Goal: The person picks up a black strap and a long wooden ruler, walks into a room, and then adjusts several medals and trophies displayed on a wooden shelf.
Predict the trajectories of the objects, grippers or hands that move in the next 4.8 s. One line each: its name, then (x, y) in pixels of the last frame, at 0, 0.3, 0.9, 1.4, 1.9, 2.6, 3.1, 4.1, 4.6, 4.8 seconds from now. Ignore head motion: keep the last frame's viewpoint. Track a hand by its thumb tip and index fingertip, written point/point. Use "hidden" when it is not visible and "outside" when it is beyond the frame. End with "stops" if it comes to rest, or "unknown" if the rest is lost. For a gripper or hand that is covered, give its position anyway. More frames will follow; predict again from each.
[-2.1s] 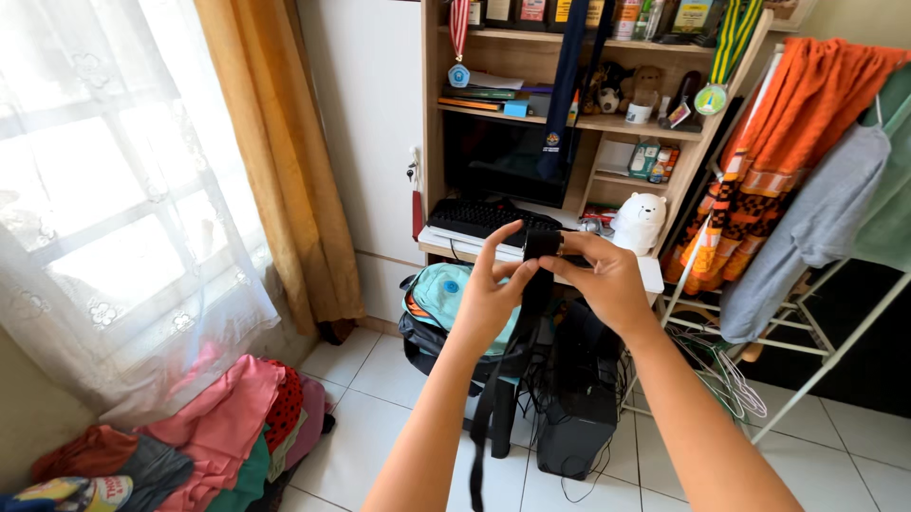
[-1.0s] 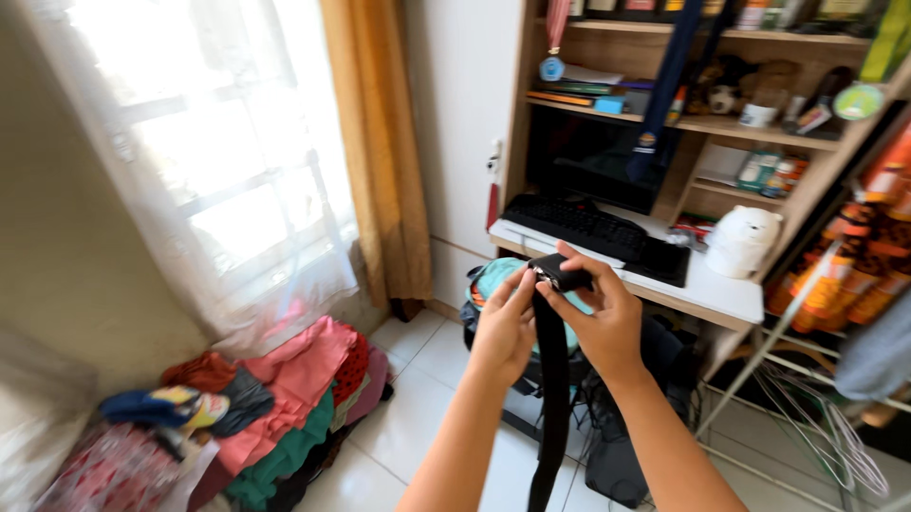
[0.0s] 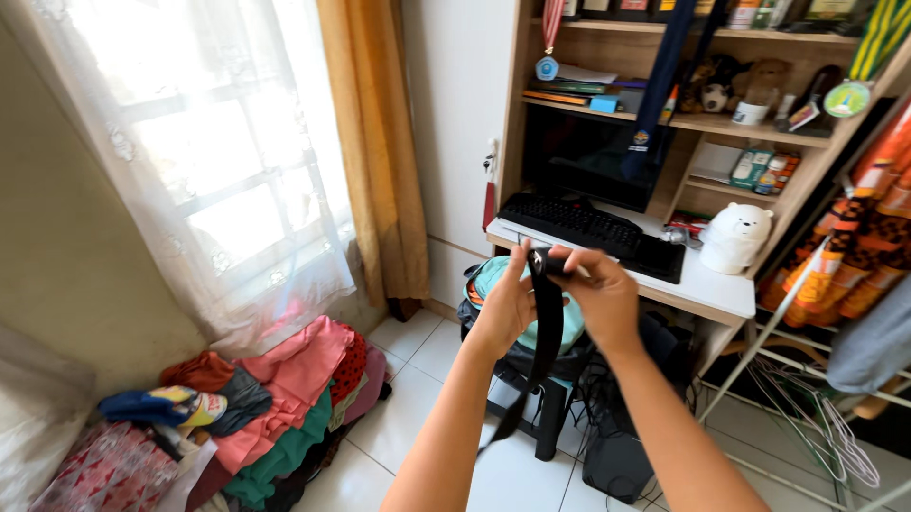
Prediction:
black strap belt with metal buckle: (549, 267) (543, 262) (573, 248) (577, 252) (576, 249) (565, 251) (589, 269) (574, 268) (526, 272) (484, 256)
left hand: (519, 249)/(554, 251) (540, 263)/(548, 246) (575, 264)/(557, 218) (579, 290)/(567, 234) (544, 257)/(552, 232) (562, 264)/(548, 233) (571, 266)/(573, 250) (559, 270)/(561, 245) (506, 280)/(503, 258) (460, 275)/(452, 245)
right hand: (557, 275)/(565, 266) (582, 268)/(567, 244) (591, 262)/(580, 242) (565, 270)/(583, 238) (592, 256)/(586, 237) (584, 267)/(580, 250) (600, 264)/(594, 247) (595, 269)/(588, 251) (555, 267)/(540, 264) (514, 256)/(495, 254)

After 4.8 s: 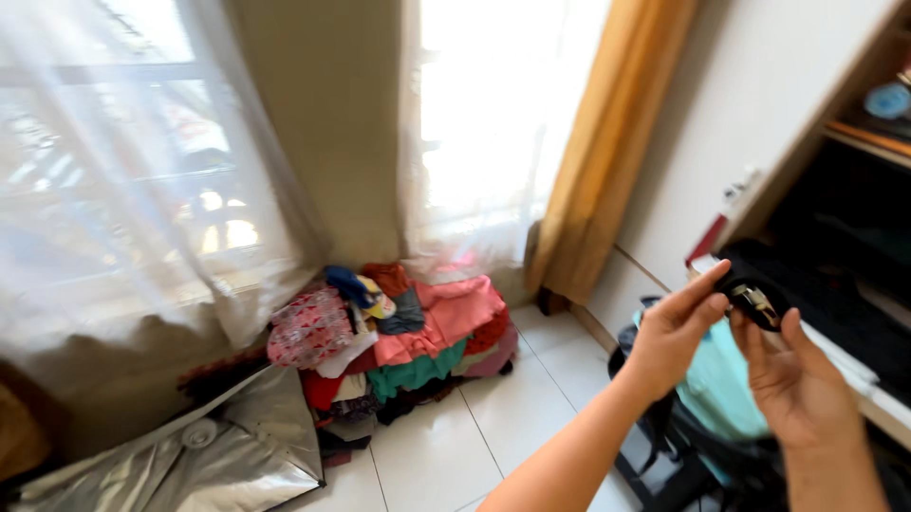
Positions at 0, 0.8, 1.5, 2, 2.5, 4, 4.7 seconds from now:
black strap belt with metal buckle: (753, 296) (676, 259) (669, 270) (712, 290) (706, 288) outside outside
left hand: (720, 304)/(721, 268) (658, 270)/(655, 240) (664, 263)/(656, 221) (687, 286)/(694, 260) (711, 305)/(668, 251) outside outside
right hand: (793, 311)/(761, 299) (707, 249)/(688, 237) (680, 299)/(669, 295) (734, 288)/(722, 283) (731, 321)/(711, 323) outside outside

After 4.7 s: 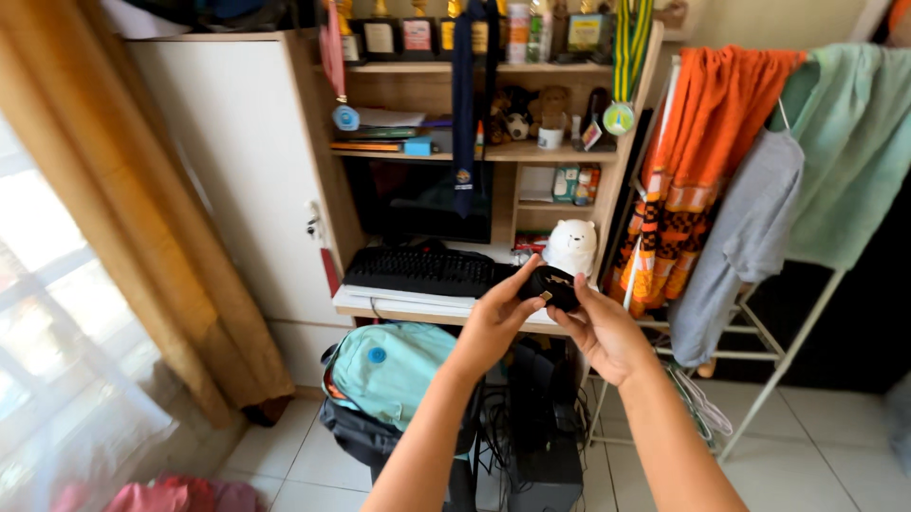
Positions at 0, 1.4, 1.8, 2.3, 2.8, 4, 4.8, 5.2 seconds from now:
black strap belt with metal buckle: (552, 289) (516, 132) (514, 128) (519, 126) (519, 126) hidden hidden hidden
left hand: (543, 304)/(538, 256) (517, 167)/(507, 138) (520, 163)/(505, 135) (530, 170)/(517, 139) (574, 183)/(568, 159) outside outside outside/(877, 166)
right hand: (582, 277)/(556, 287) (510, 134)/(522, 125) (515, 133)/(522, 116) (531, 137)/(537, 119) (582, 176)/(586, 166) outside outside (849, 167)/(844, 162)

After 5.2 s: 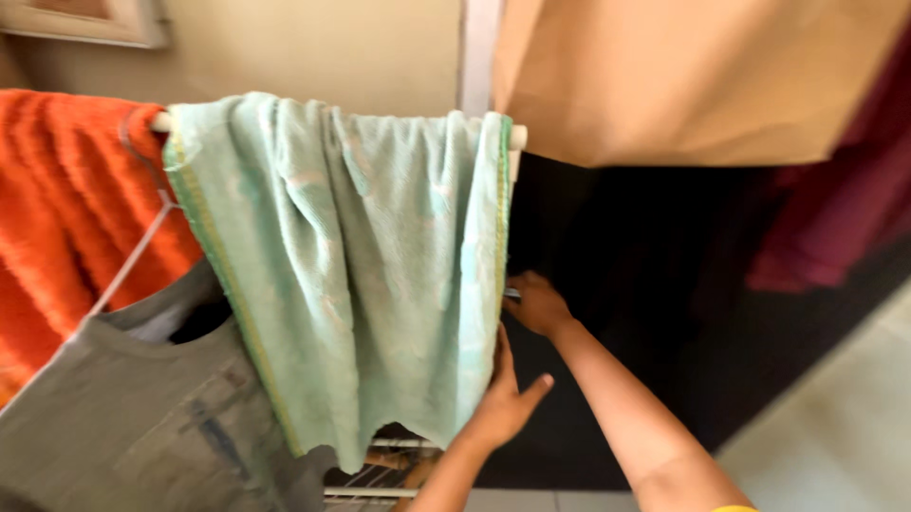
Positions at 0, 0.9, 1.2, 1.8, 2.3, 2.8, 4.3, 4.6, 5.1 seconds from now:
black door with worn wooden edge: (669, 256) (647, 275) (647, 286) (685, 343) (823, 506) outside hidden hidden hidden
left hand: (549, 381)/(495, 325) (525, 375)/(486, 337) (522, 378)/(488, 336) (506, 361)/(493, 335) (540, 376)/(517, 339) (639, 355)/(627, 320) (619, 180)/(616, 177) (600, 165)/(597, 164) (538, 146)/(534, 144)
right hand: (501, 298)/(509, 283) (514, 298)/(517, 306) (521, 313)/(520, 328) (594, 423)/(599, 440) outside (756, 473)/(831, 455) (634, 179)/(630, 176) (610, 152)/(605, 151) (549, 132)/(543, 134)

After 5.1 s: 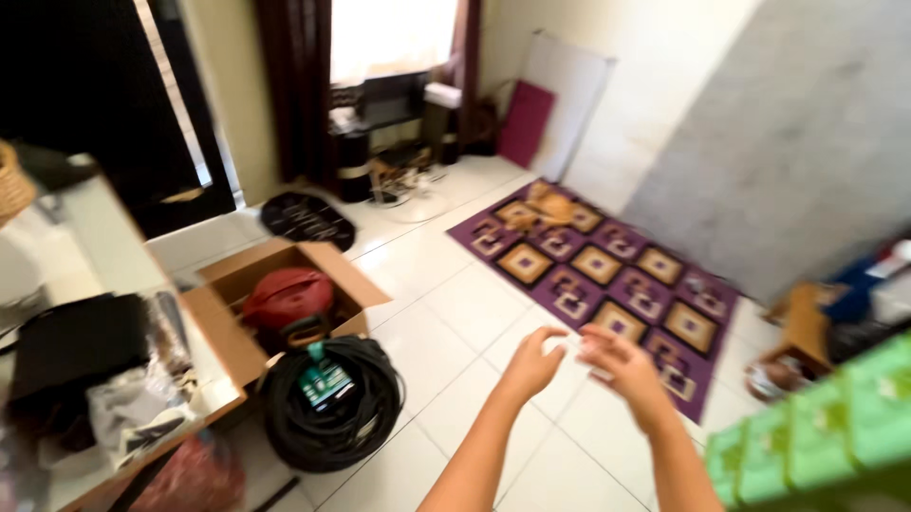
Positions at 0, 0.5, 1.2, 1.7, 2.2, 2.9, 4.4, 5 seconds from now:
black panelled door with crack and silver handle: (93, 100) (93, 100) (93, 100) (93, 100) (93, 100) (93, 100) outside outside
left hand: (562, 348)/(563, 333) (533, 219)/(531, 211) (399, 104)/(393, 101) (360, 65)/(354, 64) (284, 43)/(279, 43) outside outside outside/(169, 5)
right hand: (590, 348)/(585, 332) (569, 207)/(564, 205) (426, 87)/(417, 91) (387, 48)/(382, 53) (293, 3)/(287, 8) outside outside/(171, 2) (210, 7)/(208, 13)

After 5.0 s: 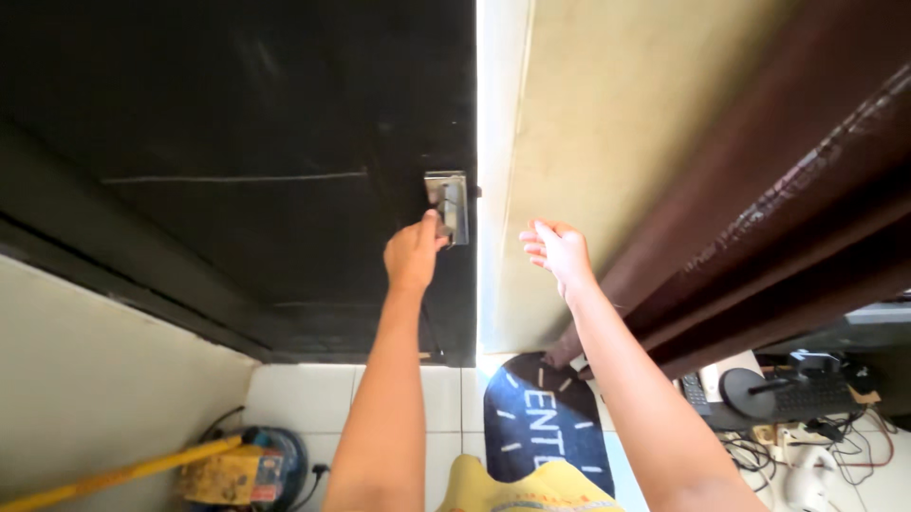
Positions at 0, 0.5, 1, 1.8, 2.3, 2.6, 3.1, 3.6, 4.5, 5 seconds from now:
black panelled door with crack and silver handle: (256, 178) (247, 215) (200, 198) (180, 198) (187, 200) (199, 199) (213, 212) (220, 222) (255, 223) (260, 224)
left hand: (431, 214)/(442, 238) (406, 289)/(422, 300) (391, 308)/(408, 317) (386, 319)/(404, 333) (390, 315)/(393, 333) (389, 314)/(399, 321) (389, 321)/(406, 334) (389, 326)/(405, 328) (409, 311)/(409, 307) (407, 293)/(422, 301)
right hand: (540, 224)/(531, 226) (538, 240)/(528, 244) (537, 235)/(527, 236) (553, 249)/(550, 240) (572, 258)/(568, 248) (576, 255)/(573, 246) (580, 252)/(575, 241) (572, 252)/(566, 242) (576, 254)/(572, 243) (574, 248)/(570, 236)

